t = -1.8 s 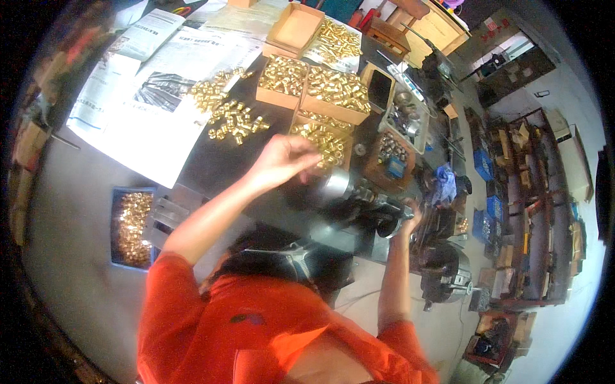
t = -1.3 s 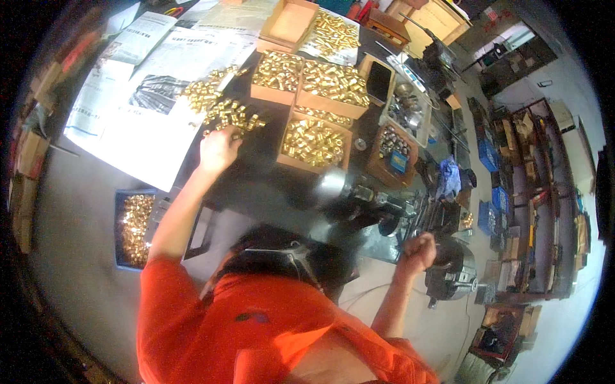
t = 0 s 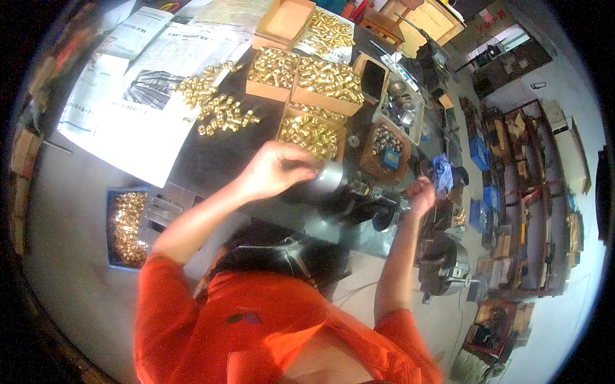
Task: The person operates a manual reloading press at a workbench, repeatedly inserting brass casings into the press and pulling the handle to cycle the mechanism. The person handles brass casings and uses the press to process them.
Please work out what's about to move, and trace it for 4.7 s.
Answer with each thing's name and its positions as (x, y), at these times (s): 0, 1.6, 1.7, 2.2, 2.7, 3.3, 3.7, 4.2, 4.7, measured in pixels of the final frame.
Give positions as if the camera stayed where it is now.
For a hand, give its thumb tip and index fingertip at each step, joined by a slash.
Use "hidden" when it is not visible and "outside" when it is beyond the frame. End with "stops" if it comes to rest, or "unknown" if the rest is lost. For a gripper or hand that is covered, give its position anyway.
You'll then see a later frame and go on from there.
metal crank handle of the press: (411, 196) (414, 211) (406, 230) (379, 226) (383, 232) (380, 241) (388, 233) (395, 230) (407, 243)
small brass casing: hidden hidden hidden hidden hidden hidden (184, 125) (318, 173) (321, 173)
left hand: (311, 178)/(315, 168) (284, 125)/(287, 120) (264, 124)/(265, 122) (235, 142)/(235, 139) (244, 149)/(242, 147) (182, 119)/(180, 120) (189, 126)/(185, 127) (310, 175)/(315, 169) (313, 177)/(320, 170)
right hand: (423, 182)/(418, 180) (422, 209)/(423, 204) (416, 231)/(418, 227) (392, 227)/(390, 224) (400, 238)/(397, 222) (401, 247)/(398, 228) (403, 227)/(399, 223) (409, 220)/(403, 220) (427, 232)/(418, 234)

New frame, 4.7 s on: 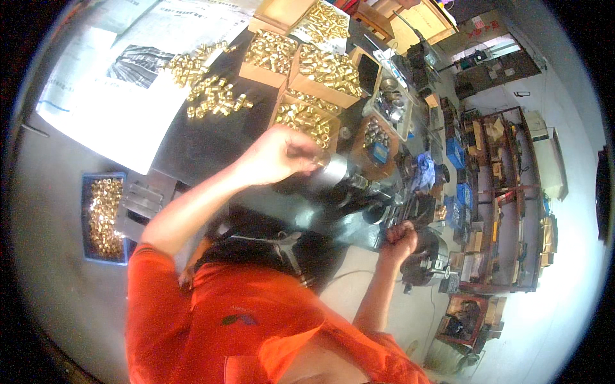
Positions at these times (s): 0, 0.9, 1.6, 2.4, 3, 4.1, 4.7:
metal crank handle of the press: (393, 235) (396, 189) (396, 188) (377, 220) (379, 229) (392, 208) (381, 217)
small brass casing: (320, 163) (318, 162) (316, 140) hidden hidden hidden hidden
small brass casing: hidden hidden hidden (216, 119) (319, 163) (321, 163) (315, 160)
left hand: (312, 167)/(320, 160) (316, 164)/(318, 160) (313, 141)/(312, 139) (215, 123)/(216, 117) (315, 162)/(318, 160) (318, 163)/(318, 160) (314, 153)/(313, 155)
right hand: (413, 224)/(405, 227) (407, 178)/(403, 176) (409, 177)/(403, 175) (389, 212)/(385, 211) (397, 221)/(392, 222) (391, 189)/(388, 185) (390, 201)/(386, 200)

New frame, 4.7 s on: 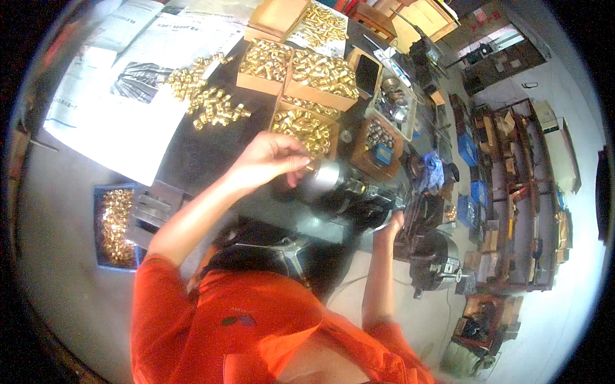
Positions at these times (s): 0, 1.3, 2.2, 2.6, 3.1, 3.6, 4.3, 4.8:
metal crank handle of the press: (388, 221) (384, 227) (403, 198) (388, 223) (410, 224) (405, 192) (387, 218) (384, 223)
small brass casing: hidden (313, 168) (315, 169) (311, 171) (309, 168) (312, 150) hidden hidden
small brass casing: hidden hidden hidden hidden hidden hidden (219, 123) (256, 140)
left hand: (308, 159)/(309, 161) (304, 167)/(310, 163) (306, 174)/(312, 162) (310, 170)/(310, 169) (310, 160)/(303, 175) (308, 148)/(304, 154) (224, 128)/(219, 120) (256, 139)/(253, 137)
right hand: (397, 204)/(393, 204) (396, 218)/(391, 219) (411, 184)/(406, 183) (394, 209)/(389, 202) (431, 211)/(424, 215) (417, 181)/(413, 180) (395, 205)/(390, 202) (393, 211)/(389, 210)

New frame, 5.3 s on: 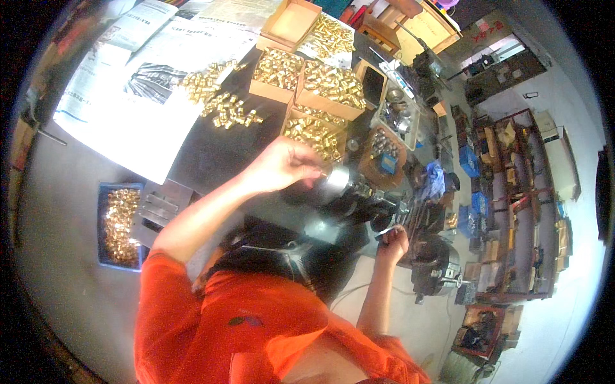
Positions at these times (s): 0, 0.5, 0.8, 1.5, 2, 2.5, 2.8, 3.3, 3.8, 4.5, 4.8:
metal crank handle of the press: (387, 232) (406, 202) (390, 225) (400, 243) (416, 222) (388, 228) (387, 232) (387, 238) (416, 213) (391, 239) (402, 205)
small brass casing: hidden hidden hidden hidden hidden (214, 126) (274, 159) (323, 174) stops
left hand: (317, 174)/(321, 171) (317, 180)/(322, 169) (315, 182)/(320, 171) (321, 167)/(320, 171) (283, 128)/(278, 115) (219, 128)/(212, 123) (269, 157)/(271, 148) (316, 172)/(318, 170) (314, 178)/(319, 170) (316, 178)/(318, 174) (321, 170)/(318, 172)
right hand: (401, 227)/(398, 229) (421, 190)/(416, 186) (397, 207)/(391, 200) (419, 230)/(411, 233) (434, 209)/(427, 211) (398, 220)/(395, 221) (399, 222)/(394, 224) (406, 232)/(400, 232) (433, 195)/(429, 198) (405, 229)/(401, 229) (407, 193)/(404, 192)

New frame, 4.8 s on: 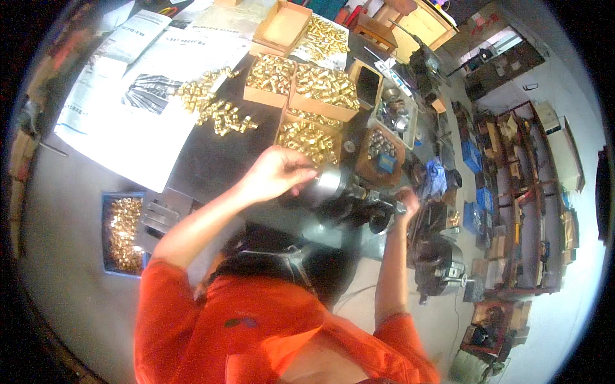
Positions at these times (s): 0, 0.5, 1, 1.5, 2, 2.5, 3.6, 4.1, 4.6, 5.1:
metal crank handle of the press: (401, 204) (386, 229) (407, 240) (384, 231) (387, 233) (389, 241) (400, 201) (389, 227) (408, 242) (389, 224)
small brass casing: hidden hidden hidden (227, 131) (262, 164) (315, 178) (314, 178) (312, 178) hidden hidden
left hand: (312, 174)/(311, 176) (305, 170)/(303, 172) (225, 136)/(220, 129) (227, 136)/(224, 130) (259, 162)/(259, 158) (307, 179)/(312, 174) (310, 176)/(311, 173) (308, 173)/(307, 173) (266, 130)/(265, 124) (244, 135)/(238, 129)
right hand: (405, 192)/(403, 191) (402, 217)/(397, 217) (430, 228)/(421, 233) (400, 223)/(394, 225) (401, 225)/(395, 226) (408, 232)/(401, 233) (412, 188)/(408, 187) (399, 212)/(395, 212) (429, 228)/(421, 232) (398, 211)/(393, 209)

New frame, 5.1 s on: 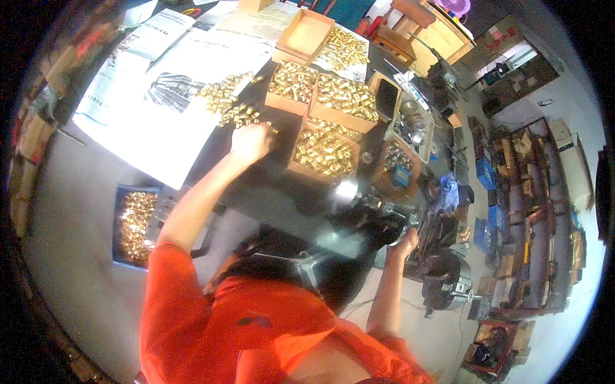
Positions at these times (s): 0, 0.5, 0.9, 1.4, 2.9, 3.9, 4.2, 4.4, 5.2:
metal crank handle of the press: (402, 237) (398, 241) (399, 243) (399, 247) (412, 226) (426, 225) (406, 245) (409, 219) (400, 237)
small brass casing: hidden (268, 141) (331, 187) (333, 181) (335, 186) (328, 183) (326, 186) (331, 183) hidden
left hand: (266, 139)/(261, 133) (265, 152)/(260, 147) (321, 187)/(326, 181) (329, 176)/(325, 189) (329, 189)/(335, 181) (324, 184)/(325, 179) (326, 182)/(325, 178) (324, 180)/(322, 177) (258, 135)/(250, 133)
right hand: (411, 225)/(407, 223) (410, 232)/(406, 234) (411, 235)/(407, 235) (413, 239)/(407, 241) (411, 215)/(409, 213) (446, 217)/(437, 220) (415, 239)/(408, 241) (416, 207)/(409, 205) (412, 224)/(406, 221)

